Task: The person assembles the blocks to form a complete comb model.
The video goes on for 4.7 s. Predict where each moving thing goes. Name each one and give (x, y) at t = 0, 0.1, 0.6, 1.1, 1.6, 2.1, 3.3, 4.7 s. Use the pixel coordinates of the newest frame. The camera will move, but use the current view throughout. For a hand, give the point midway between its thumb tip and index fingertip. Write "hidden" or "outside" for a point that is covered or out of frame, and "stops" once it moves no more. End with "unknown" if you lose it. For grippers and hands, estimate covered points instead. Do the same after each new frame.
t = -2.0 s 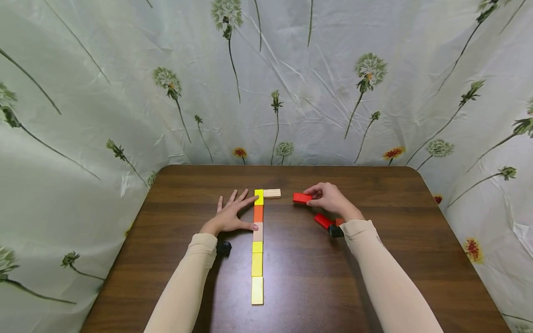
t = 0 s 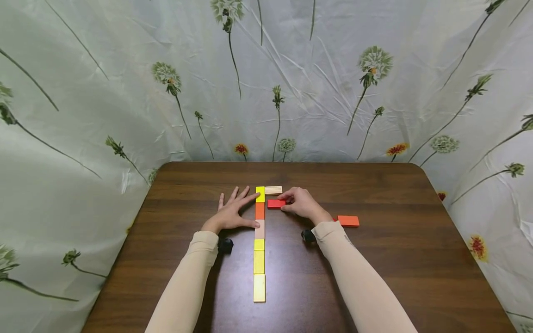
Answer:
right hand: (278, 205) (277, 205) (276, 205) (275, 205) (275, 205) (275, 205) (300, 208) (321, 218)

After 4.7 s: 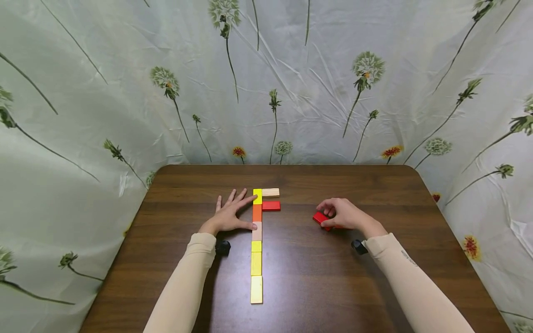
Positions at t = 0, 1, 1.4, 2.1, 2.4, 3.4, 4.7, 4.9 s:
red block: (322, 219) (318, 220) (318, 220) (314, 218) (307, 216) (285, 218) (272, 221) (271, 220)
right hand: (318, 219) (317, 223) (318, 224) (315, 221) (309, 219) (286, 219) (274, 222) (273, 222)

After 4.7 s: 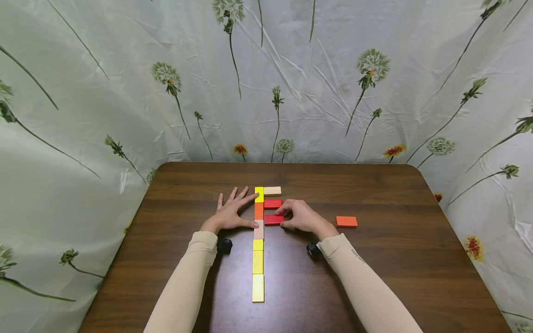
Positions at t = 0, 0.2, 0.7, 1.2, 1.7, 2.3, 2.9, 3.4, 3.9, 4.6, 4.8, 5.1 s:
orange block: (346, 221) (346, 221) (346, 221) (346, 221) (346, 221) (346, 221) (346, 221) (346, 221) (347, 222) (345, 222) (342, 222) (333, 222)
right hand: (276, 221) (275, 221) (274, 220) (277, 221) (287, 218) (316, 210) (341, 210) (349, 217) (349, 223) (349, 226) (345, 226) (337, 226)

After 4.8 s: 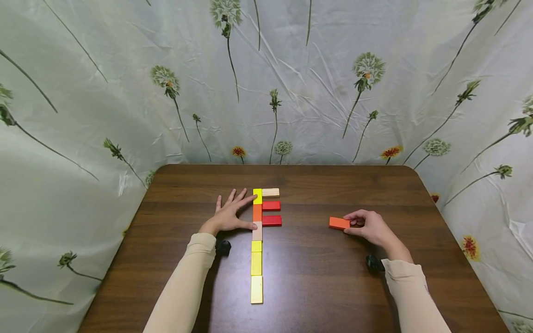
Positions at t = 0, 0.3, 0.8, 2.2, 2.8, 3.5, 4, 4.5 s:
orange block: (339, 223) (330, 223) (313, 226) (275, 236) (272, 237) (271, 237) (272, 237) hidden
right hand: (343, 227) (334, 227) (317, 229) (278, 239) stops

